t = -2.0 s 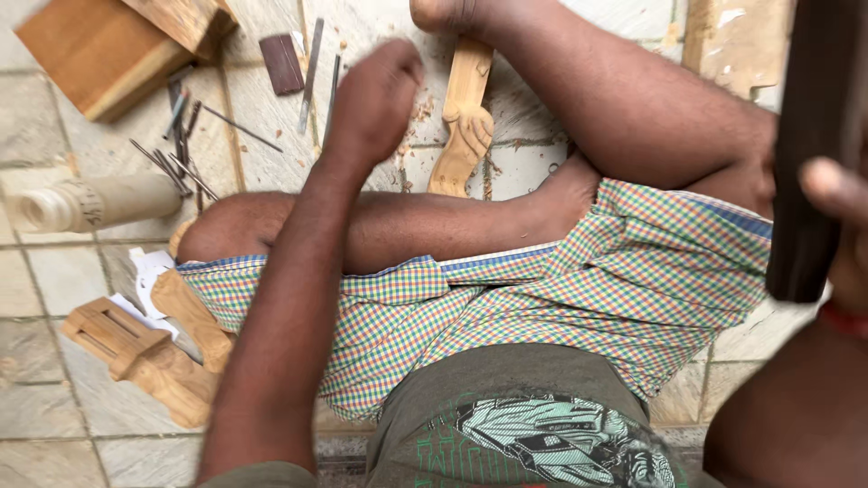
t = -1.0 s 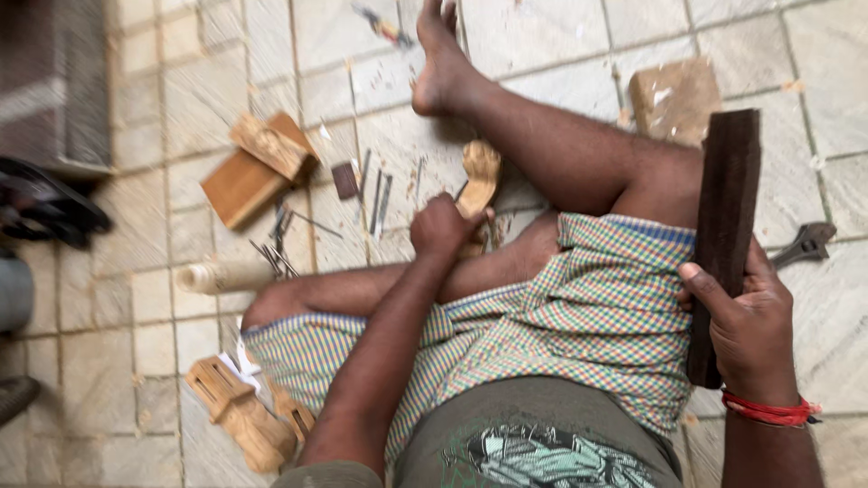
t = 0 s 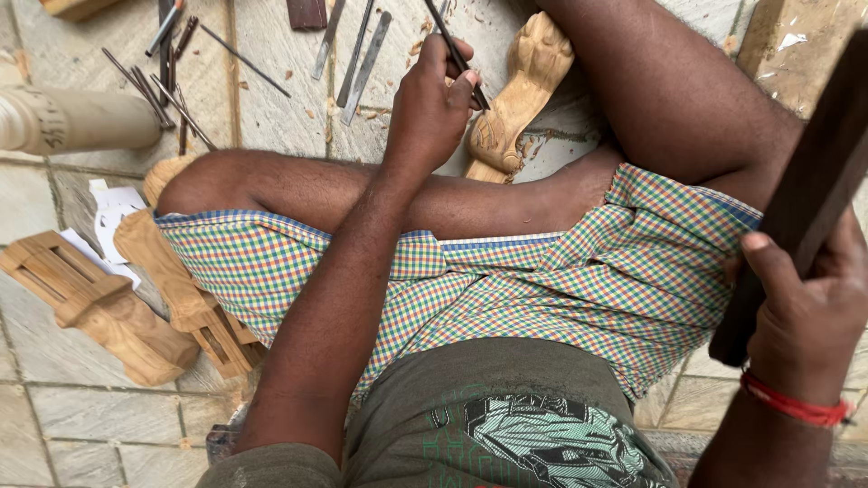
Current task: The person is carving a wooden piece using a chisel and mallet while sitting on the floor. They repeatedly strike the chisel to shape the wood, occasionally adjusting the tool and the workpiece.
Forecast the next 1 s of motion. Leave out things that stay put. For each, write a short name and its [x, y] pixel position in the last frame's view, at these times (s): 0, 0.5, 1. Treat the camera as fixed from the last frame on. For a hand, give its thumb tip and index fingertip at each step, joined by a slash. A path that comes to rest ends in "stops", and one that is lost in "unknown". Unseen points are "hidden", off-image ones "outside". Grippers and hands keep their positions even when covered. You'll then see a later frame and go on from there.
dark wooden mallet bar: [803, 190] [673, 84] [655, 45]
thin dark metal chisel: [456, 52] [475, 56] [494, 54]
left hand: [473, 73]/[464, 52] [486, 66]/[479, 46] [500, 67]/[498, 47]
right hand: [753, 236]/[791, 189] [635, 145]/[705, 25] [629, 74]/[645, 46]

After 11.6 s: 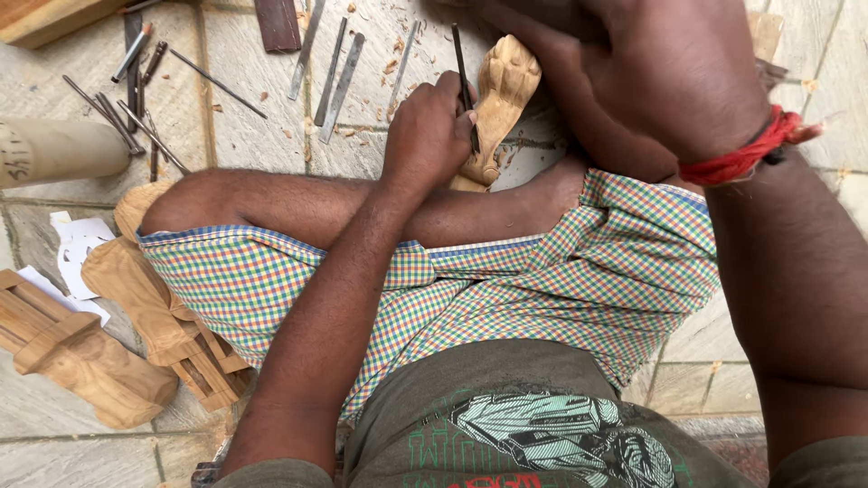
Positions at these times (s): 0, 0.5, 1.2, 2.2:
dark wooden mallet bar: [556, 16] [583, 33] [770, 132] [769, 165]
thin dark metal chisel: [465, 88] [473, 92] [442, 81] [431, 80]
left hand: [474, 118]/[462, 99] [479, 124]/[467, 102] [460, 116]/[455, 96] [447, 101]/[436, 80]
right hand: [591, 45]/[581, 4] [610, 85]/[605, 10] [755, 180]/[750, 164] [738, 197]/[741, 172]

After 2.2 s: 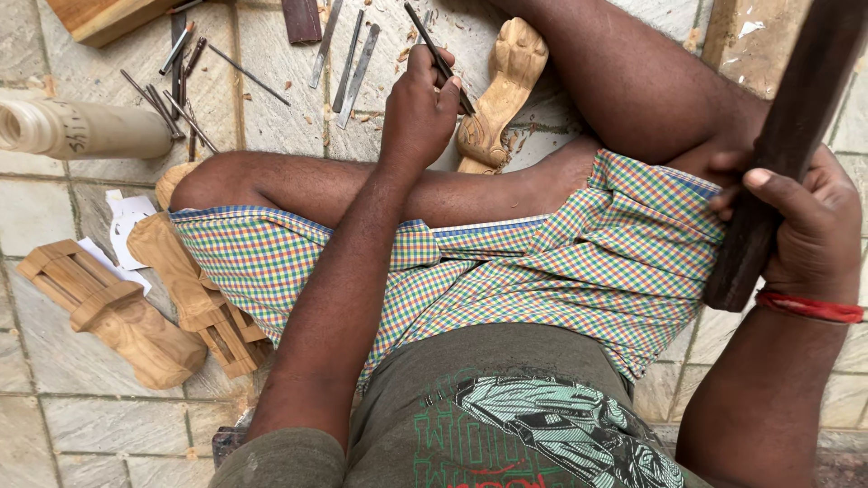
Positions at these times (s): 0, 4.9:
thin dark metal chisel: [439, 60] [467, 70]
left hand: [455, 81]/[445, 60] [475, 96]/[465, 77]

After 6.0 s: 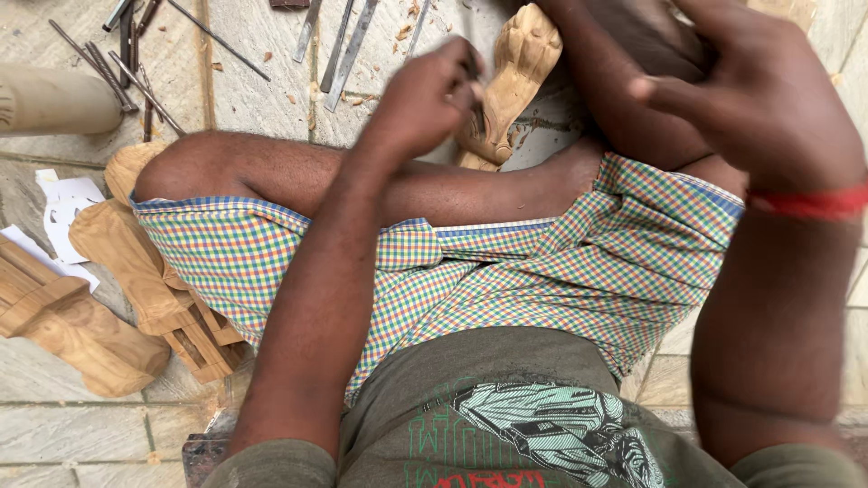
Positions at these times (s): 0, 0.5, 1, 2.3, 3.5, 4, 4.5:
dark wooden mallet bar: [658, 34] [803, 185] [779, 205] [768, 164] hidden hidden hidden
thin dark metal chisel: [473, 75] [443, 45] [447, 60] [424, 69] [449, 69] stops
left hand: [478, 88]/[479, 68] [453, 57]/[442, 41] [461, 79]/[452, 60] [443, 81]/[430, 67] [455, 82]/[444, 63] [459, 80]/[447, 62] [462, 82]/[450, 65]
right hand: [636, 97]/[665, 38] [785, 213]/[787, 207] [785, 208]/[769, 204] [756, 171]/[772, 141] unknown

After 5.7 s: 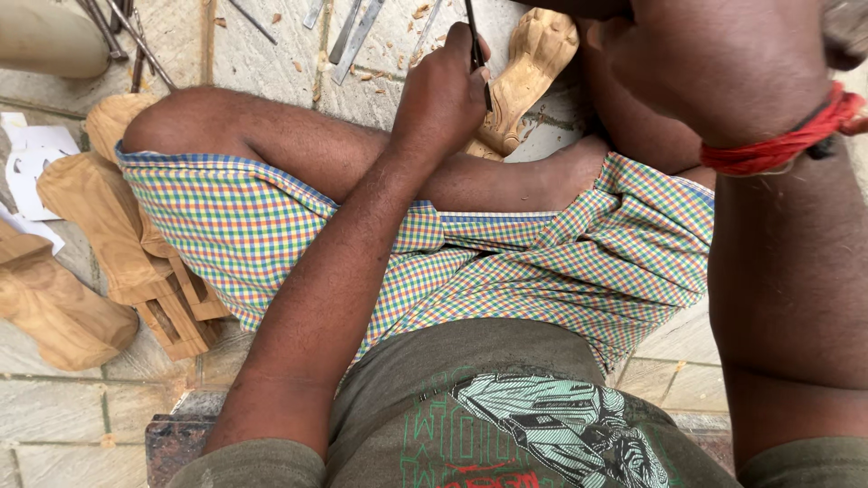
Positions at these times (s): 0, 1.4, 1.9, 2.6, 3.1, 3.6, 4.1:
dark wooden mallet bar: [597, 7] [626, 14] [661, 15] [640, 50] [636, 64] [813, 163] [775, 242]
thin dark metal chisel: [477, 49] [487, 52] [494, 59] [509, 59] [517, 54] [415, 26] [452, 27]
left hand: [476, 71]/[475, 49] [491, 76]/[481, 58] [493, 80]/[487, 59] [505, 85]/[496, 63] [499, 92]/[499, 64] [404, 64]/[405, 49] [459, 55]/[455, 37]
right hand: [624, 27]/[634, 15] [653, 41]/[669, 15] [653, 49]/[668, 24] [649, 104]/[676, 15] [637, 152]/[688, 54] [777, 215]/[820, 158] [756, 243]/[766, 234]

